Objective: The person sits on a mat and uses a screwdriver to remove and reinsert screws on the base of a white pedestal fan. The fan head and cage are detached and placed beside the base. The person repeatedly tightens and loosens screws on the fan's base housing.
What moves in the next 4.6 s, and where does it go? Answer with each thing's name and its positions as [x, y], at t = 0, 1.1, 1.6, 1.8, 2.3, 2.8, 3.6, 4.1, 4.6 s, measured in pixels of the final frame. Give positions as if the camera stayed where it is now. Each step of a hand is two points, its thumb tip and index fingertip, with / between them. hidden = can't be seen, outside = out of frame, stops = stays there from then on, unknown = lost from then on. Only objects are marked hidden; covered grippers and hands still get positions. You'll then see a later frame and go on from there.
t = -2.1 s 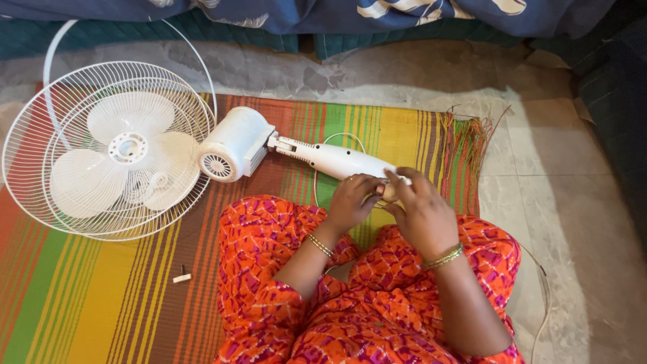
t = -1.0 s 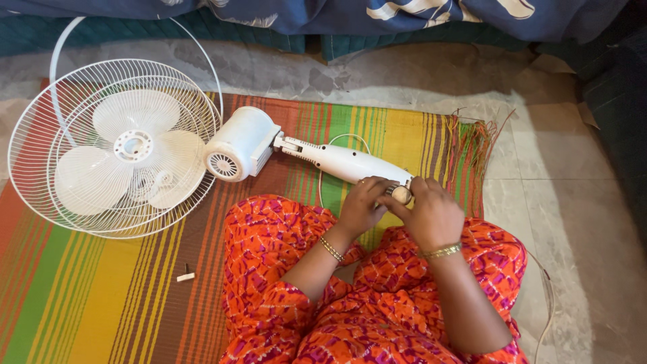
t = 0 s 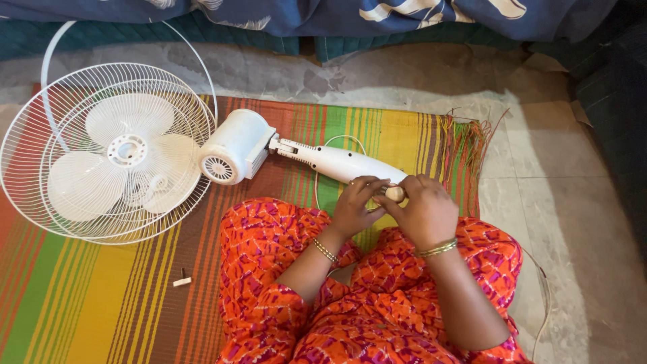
left hand: [383, 205]/[386, 183] [385, 205]/[387, 183] [381, 201]/[387, 184] [383, 201]/[388, 184] [382, 203]/[386, 183] [380, 204]/[386, 186] [381, 205]/[383, 188] [376, 202]/[378, 190] [374, 202]/[377, 192]
right hand: [382, 200]/[402, 191] [379, 203]/[401, 196] [383, 203]/[400, 189] [379, 201]/[409, 193] [377, 200]/[402, 196] [383, 205]/[395, 192] [383, 206]/[407, 201] [387, 220]/[388, 193] [375, 206]/[403, 206]

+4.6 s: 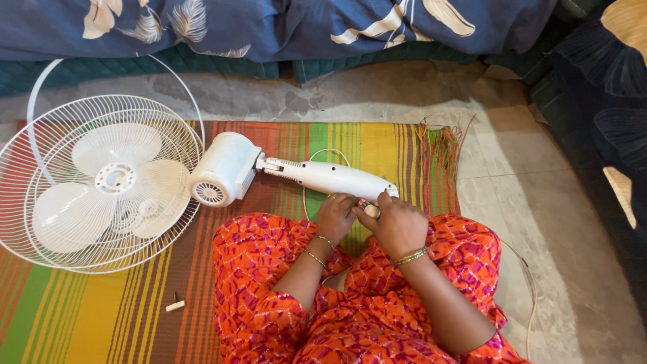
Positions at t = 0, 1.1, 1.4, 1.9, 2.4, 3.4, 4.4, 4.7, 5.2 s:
white fan body with motor housing: [291, 171] [292, 169] [291, 169] [289, 174] [289, 180] stops
screwdriver with red striped handle: [368, 208] [388, 197] [416, 147] [405, 144] [391, 143] [387, 153] stops
left hand: [356, 210]/[358, 200] [351, 203]/[343, 179] [347, 201]/[330, 172] [315, 175]/[280, 180] [305, 171]/[293, 174] [300, 177]/[291, 178] [302, 174]/[284, 182] [303, 173]/[281, 184] [286, 179]/[292, 173]
right hand: [356, 213]/[383, 211] [388, 199]/[411, 203] [439, 124]/[450, 132] [441, 133]/[441, 138] [422, 145]/[421, 145] [382, 183]/[386, 177] [380, 183]/[383, 180] [381, 183]/[383, 179] [377, 179]/[378, 174]

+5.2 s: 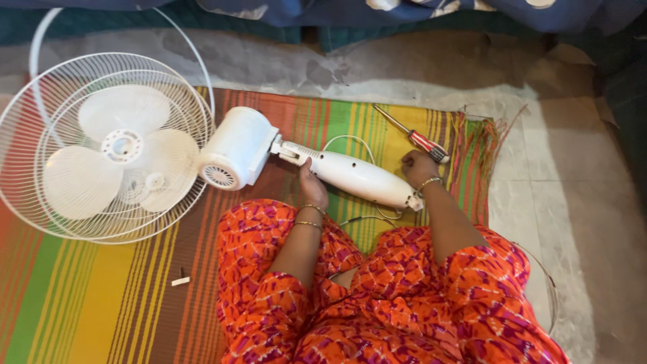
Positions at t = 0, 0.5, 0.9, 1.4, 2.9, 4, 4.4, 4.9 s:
white fan body with motor housing: [308, 160] [309, 162] [310, 164] [289, 161] [254, 169] [255, 165] stops
left hand: [306, 159]/[313, 152] [289, 152]/[296, 144] [282, 145]/[288, 142] [263, 143]/[267, 141] [235, 149]/[225, 150] [337, 196]/[342, 167] [336, 195]/[343, 169] [344, 201]/[341, 169]
right hand: [404, 167]/[406, 162] [391, 165]/[397, 165] [388, 167]/[395, 167] [375, 161]/[378, 164] [337, 164]/[341, 166] [343, 158]/[343, 161] [383, 171]/[383, 168] [375, 182]/[376, 174]

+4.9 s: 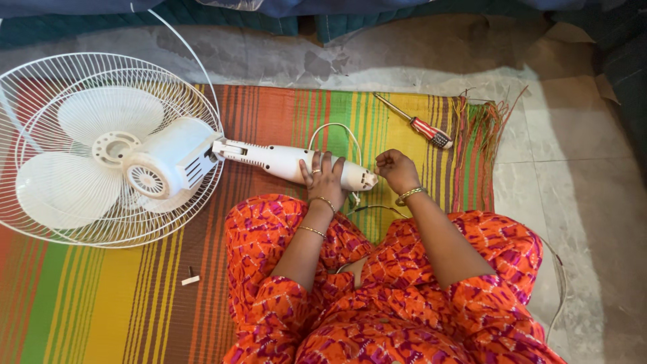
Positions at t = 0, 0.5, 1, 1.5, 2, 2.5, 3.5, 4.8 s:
screwdriver with red striped handle: [419, 125] [419, 125] [419, 125] [419, 125] [421, 127] [415, 121] [416, 174] [403, 178]
right hand: [378, 170]/[379, 162] [371, 170]/[373, 164] [367, 170]/[372, 168] [422, 121]/[424, 118] [434, 150]/[449, 133] [431, 140]/[443, 129] [430, 174]/[441, 160] [413, 186]/[420, 168]

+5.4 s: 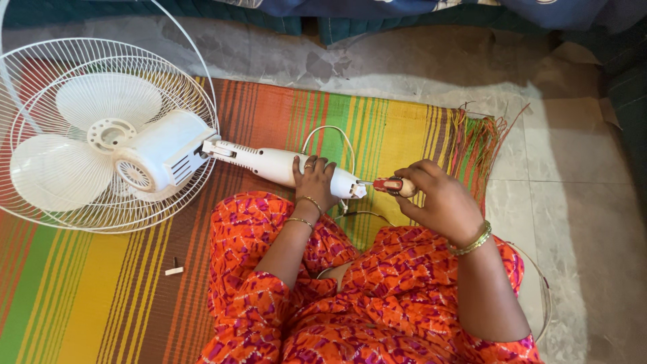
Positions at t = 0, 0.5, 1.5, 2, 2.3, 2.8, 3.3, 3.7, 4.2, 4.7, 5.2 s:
right hand: [398, 199]/[400, 177] [380, 176]/[406, 144] [388, 181]/[412, 165] [382, 179]/[408, 167] [390, 196]/[401, 169] [385, 177]/[419, 173] [395, 193]/[398, 175] [383, 192]/[406, 166] [385, 176]/[418, 177] [390, 192]/[392, 172] [382, 195]/[396, 156]

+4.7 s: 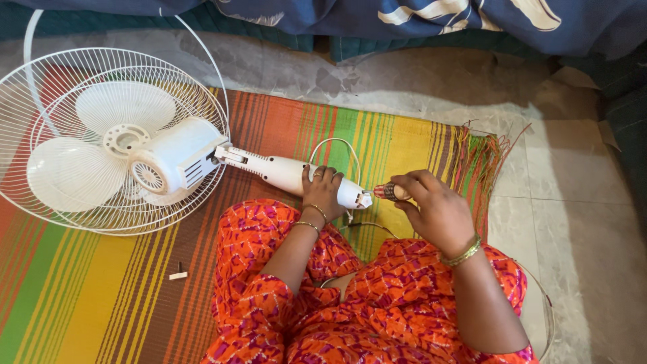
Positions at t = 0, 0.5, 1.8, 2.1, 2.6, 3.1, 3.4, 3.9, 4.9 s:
screwdriver with red striped handle: [385, 191] [390, 193] [390, 190] [384, 205] [389, 189] [387, 194] [391, 189] [386, 196] [393, 191]
right hand: [396, 203]/[399, 183] [389, 206]/[403, 168] [387, 188]/[418, 188] [385, 220]/[384, 186] [378, 193]/[404, 172] [390, 211]/[388, 191] [387, 195]/[418, 187] [393, 205]/[395, 190] [389, 196]/[420, 189]

